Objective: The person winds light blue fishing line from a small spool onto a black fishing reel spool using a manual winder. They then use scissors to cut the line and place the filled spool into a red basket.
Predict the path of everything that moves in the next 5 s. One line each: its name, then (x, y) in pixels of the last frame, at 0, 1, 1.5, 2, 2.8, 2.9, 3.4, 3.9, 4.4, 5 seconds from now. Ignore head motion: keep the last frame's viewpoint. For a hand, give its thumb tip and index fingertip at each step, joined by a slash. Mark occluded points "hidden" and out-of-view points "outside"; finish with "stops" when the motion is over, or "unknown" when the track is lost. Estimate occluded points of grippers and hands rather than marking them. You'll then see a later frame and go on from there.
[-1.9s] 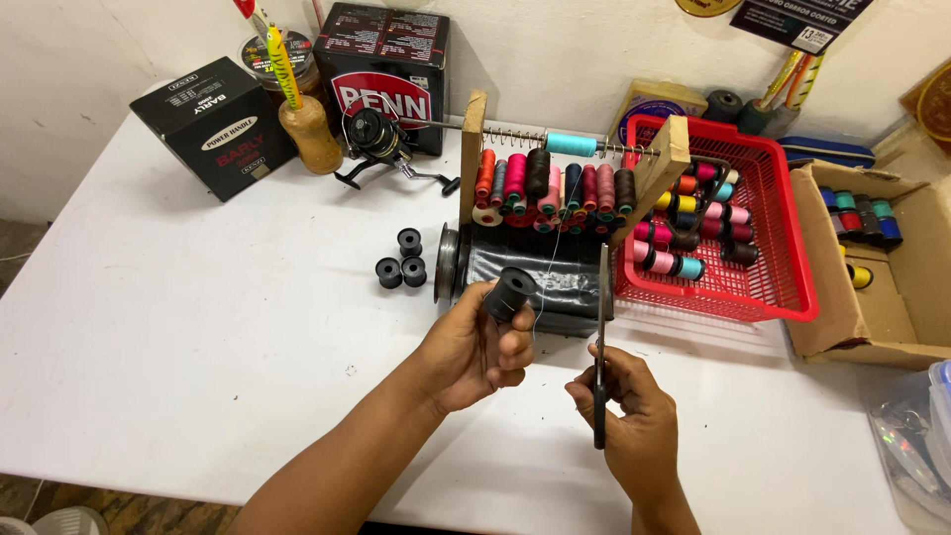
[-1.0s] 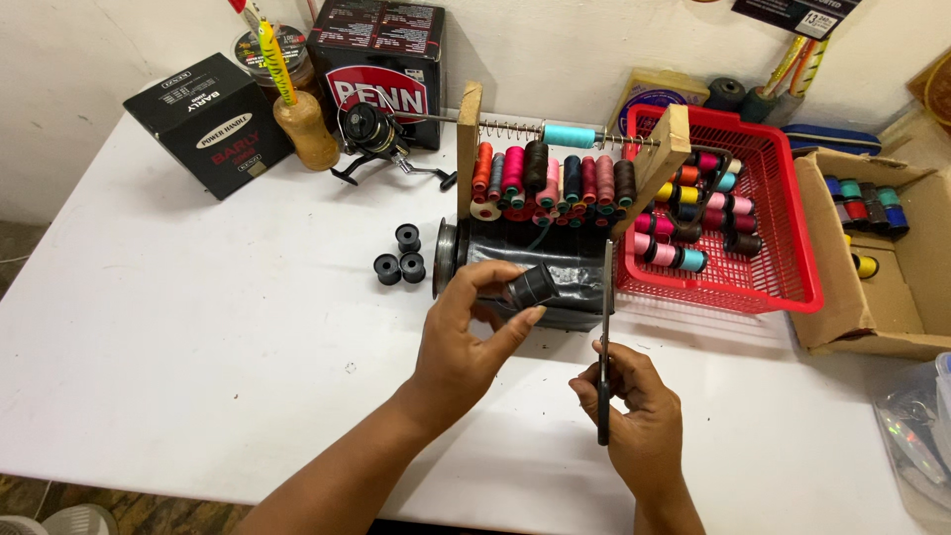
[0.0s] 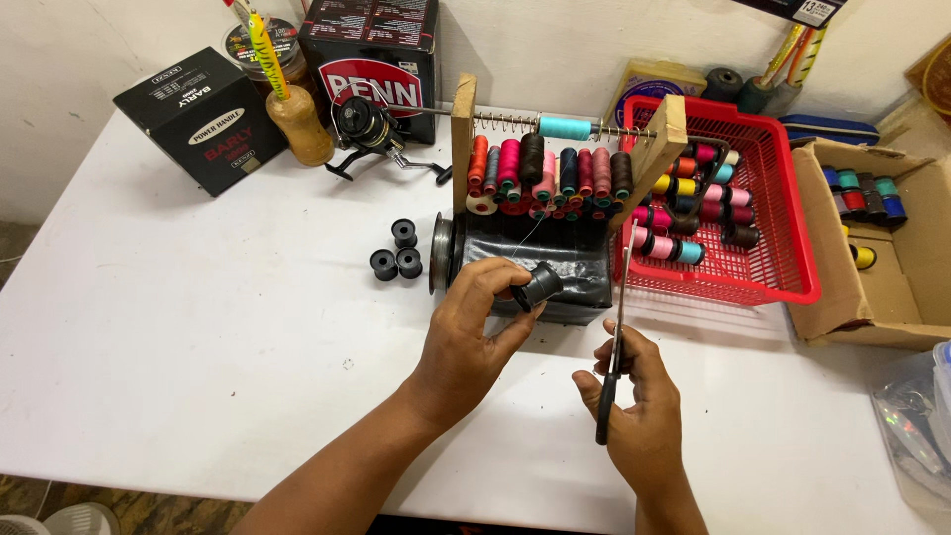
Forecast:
black plastic spool: (538, 285) (508, 268) (501, 262) (518, 271) (530, 278) (530, 279) (547, 240) (670, 193) (689, 163) (650, 190)
black-handled scissors: (615, 345) (626, 339) (650, 358) (732, 397) (741, 384) (741, 383) (776, 386) stops
light blue line: (530, 232) (545, 234) (543, 232) (543, 232) (542, 232) (542, 232) (549, 215) (601, 201) (659, 186) (634, 203)
left hand: (535, 309)/(527, 277) (486, 253)/(529, 289) (478, 249)/(522, 281) (490, 263)/(527, 273) (513, 287)/(522, 269) (515, 291)/(522, 268) (537, 266)/(537, 223) (651, 218)/(664, 150) (643, 210)/(651, 187) (624, 198)/(625, 204)
right hand: (580, 375)/(609, 324) (581, 382)/(617, 324) (602, 395)/(624, 347) (750, 443)/(747, 390) (766, 428)/(760, 377) (768, 425)/(760, 376) (761, 401)/(774, 360) (666, 233)/(693, 161) (725, 167)/(709, 148) (665, 211)/(666, 162)

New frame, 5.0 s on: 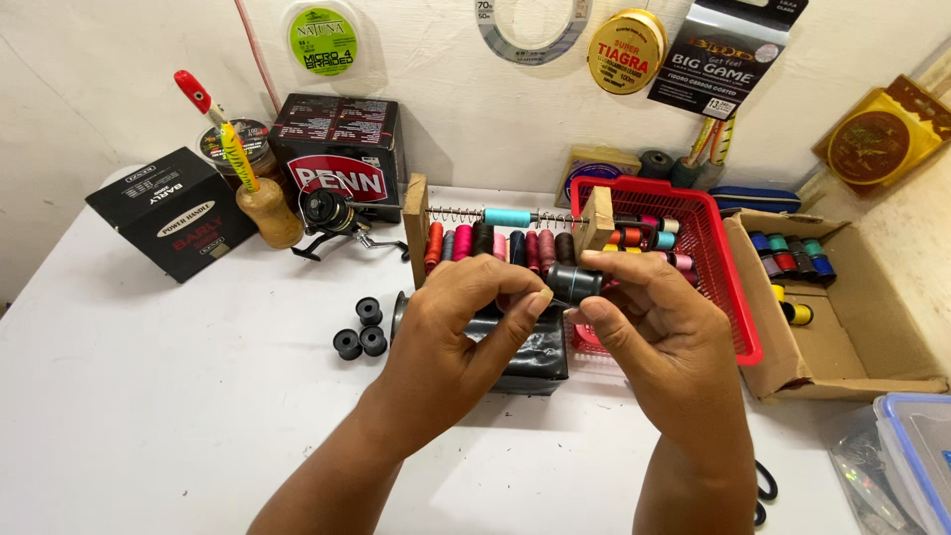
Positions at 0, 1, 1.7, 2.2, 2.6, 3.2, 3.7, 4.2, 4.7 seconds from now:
black plastic spool: (574, 285) (557, 305) (563, 339) (585, 402) (579, 439) (574, 429) (584, 436) (598, 446) (624, 445)
light blue line: (556, 300) (551, 291) (555, 327) (570, 385) (564, 416) (554, 405) (569, 403) (577, 404) (594, 401)
left hand: (542, 302)/(545, 305) (540, 288)/(541, 288) (541, 314)/(535, 312) (558, 374)/(548, 363) (561, 402)/(549, 394) (545, 394)/(533, 379) (567, 384)/(552, 374) (571, 376)/(557, 367) (589, 378)/(574, 361)
right hand: (586, 305)/(586, 259) (578, 318)/(562, 270) (581, 362)/(568, 303) (606, 434)/(587, 368) (594, 461)/(576, 410) (587, 454)/(567, 400) (599, 454)/(574, 409) (613, 466)/(589, 415) (637, 455)/(613, 416)

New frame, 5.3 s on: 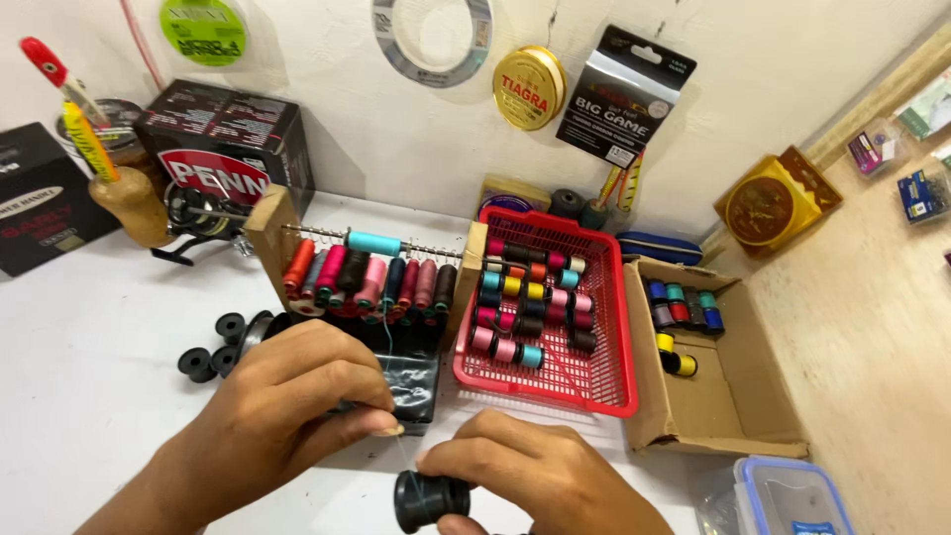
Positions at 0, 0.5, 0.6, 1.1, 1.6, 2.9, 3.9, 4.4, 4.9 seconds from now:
black plastic spool: (431, 499) (441, 455) (445, 451) (442, 472) (387, 466) (393, 531) (488, 395) (407, 424) (369, 484)
light blue line: (403, 449) (408, 416) (406, 414) (384, 444) (339, 435) (355, 475) (396, 452) (349, 468) (337, 450)
left hand: (390, 420)/(385, 402) (394, 395)/(387, 383) (391, 394)/(383, 384) (364, 435)/(352, 413) (306, 406)/(293, 393) (340, 444)/(329, 420) (357, 513)/(354, 490) (302, 501)/(301, 483) (303, 441)/(310, 422)
right hand: (438, 518)/(419, 469) (449, 472)/(429, 434) (449, 467)/(434, 430) (453, 492)/(431, 447) (407, 499)/(409, 436) outside/(404, 515) (502, 435)/(528, 377) (415, 468)/(423, 403) (380, 527)/(375, 464)

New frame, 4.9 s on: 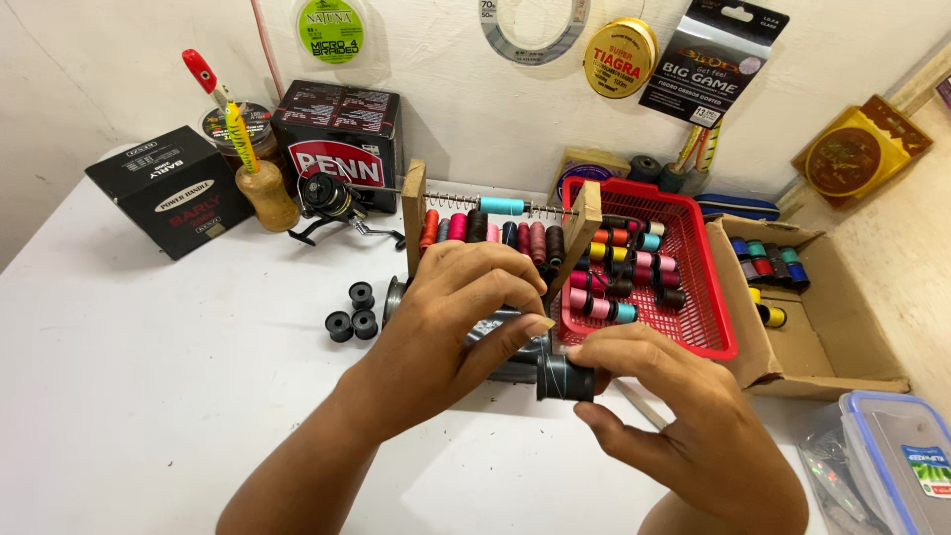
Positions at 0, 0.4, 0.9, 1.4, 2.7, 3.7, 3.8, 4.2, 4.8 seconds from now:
black plastic spool: (566, 376) (679, 389) (698, 314) (620, 315) (687, 313) (569, 391) (579, 401) (701, 331) (620, 301)
light blue line: (550, 342) (614, 385) (620, 346) (573, 367) (604, 337) (543, 339) (548, 342) (603, 338) (566, 348)
left hand: (543, 324)/(536, 316) (595, 385)/(598, 376) (594, 411)/(595, 380) (570, 392)/(559, 375) (574, 363)/(574, 359) (532, 307)/(526, 312) (535, 310)/(532, 310) (573, 361)/(575, 354) (548, 373)/(546, 368)
right hand: (579, 410)/(573, 358) (715, 435)/(718, 358) (718, 342)/(736, 293) (630, 348)/(643, 299) (718, 344)/(719, 289) (584, 421)/(579, 372) (596, 432)/(592, 380) (739, 369)/(735, 304) (630, 334)/(640, 288)

